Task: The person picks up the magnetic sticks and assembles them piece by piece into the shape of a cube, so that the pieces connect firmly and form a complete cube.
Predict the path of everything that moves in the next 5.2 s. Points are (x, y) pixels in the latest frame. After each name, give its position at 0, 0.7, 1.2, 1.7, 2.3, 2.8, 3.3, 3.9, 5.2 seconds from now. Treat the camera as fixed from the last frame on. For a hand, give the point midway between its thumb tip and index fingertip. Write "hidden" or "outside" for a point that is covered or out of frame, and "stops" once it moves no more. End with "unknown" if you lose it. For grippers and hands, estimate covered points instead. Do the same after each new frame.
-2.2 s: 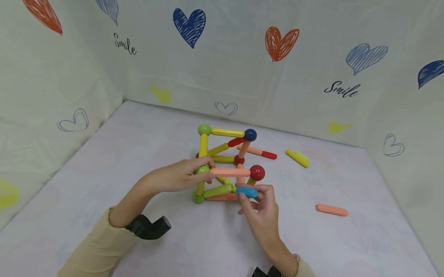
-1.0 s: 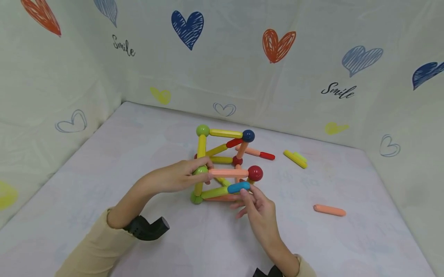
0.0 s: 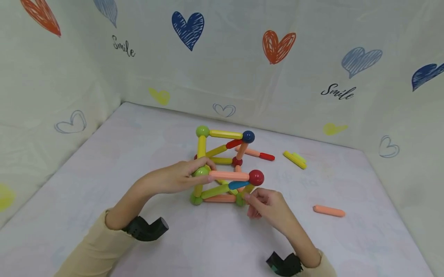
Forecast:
magnetic cube frame: (223, 168) (225, 170) (231, 178) (233, 176) (233, 176) (231, 172) (231, 167) stops
short blue magnetic stick: (239, 185) (235, 190) (214, 200) (210, 191) (210, 191) hidden hidden hidden hidden
long peach magnetic stick: (329, 211) (329, 211) (329, 211) (329, 211) (329, 211) (329, 211) (329, 211) (329, 211) (323, 203)
left hand: (212, 179) (201, 179) (202, 166) (191, 174) (200, 206) (202, 186) (203, 176) (197, 173) (207, 175)
right hand: (243, 201) (240, 205) (220, 226) (259, 205) (256, 197) (247, 206) (245, 201) (260, 197) (327, 209)

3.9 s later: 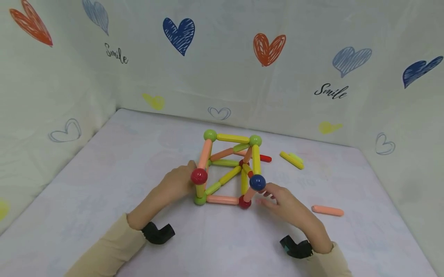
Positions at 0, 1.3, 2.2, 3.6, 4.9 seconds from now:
long peach magnetic stick: (327, 210) (319, 203) (232, 172) stops
left hand: (193, 177) (202, 179) (200, 178) (205, 171) (206, 171)
right hand: (256, 199) (325, 209) (238, 180) (264, 161) (304, 158)

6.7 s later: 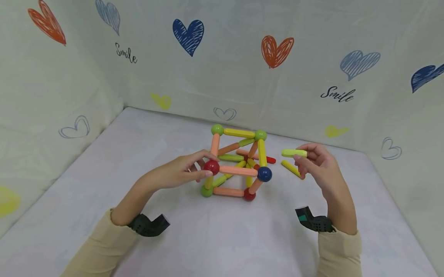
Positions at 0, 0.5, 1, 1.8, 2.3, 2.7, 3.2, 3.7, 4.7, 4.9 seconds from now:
short lime magnetic stick: (294, 153) (240, 194) (222, 186) stops
long yellow magnetic stick: (293, 169) (293, 169) (293, 169) (293, 169) (293, 169) (293, 170) (291, 171) (292, 156) (241, 188) (240, 185)
right hand: (297, 154) (241, 196) (217, 189) (221, 188) (277, 166) (296, 164) (293, 176) (291, 161) (232, 191) (234, 186)

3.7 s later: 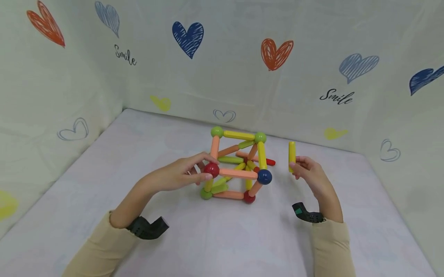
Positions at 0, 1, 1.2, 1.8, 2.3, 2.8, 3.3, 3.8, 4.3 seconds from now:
long yellow magnetic stick: (292, 158) (240, 191) (239, 188) (240, 188) (231, 193) (237, 190) (240, 186) stops
right hand: (290, 163) (232, 194) (233, 189) (233, 189) (231, 197) (234, 191) (234, 186) (236, 190) (265, 193)

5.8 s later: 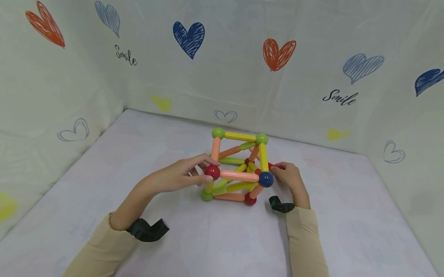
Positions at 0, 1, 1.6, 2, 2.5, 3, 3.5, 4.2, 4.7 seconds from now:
short red magnetic stick: (275, 166) (272, 150) (230, 160) stops
long peach magnetic stick: (247, 158) (247, 158) (247, 158) (247, 158) (247, 158) (247, 158) (269, 166) (273, 155) (263, 144)
left hand: (212, 175) (212, 175) (214, 169) (216, 169) (218, 164) (218, 164) stops
right hand: (273, 169) (271, 146) (231, 157) (228, 157) (233, 159) (284, 146) (272, 163) (281, 151) (278, 135)

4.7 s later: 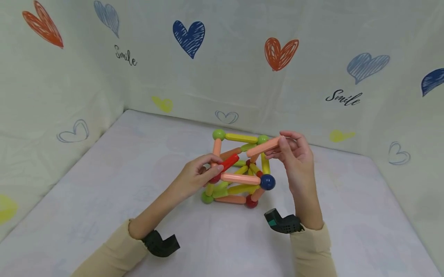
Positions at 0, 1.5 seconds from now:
long peach magnetic stick: (265, 146) (247, 153)
right hand: (280, 136) (261, 147)

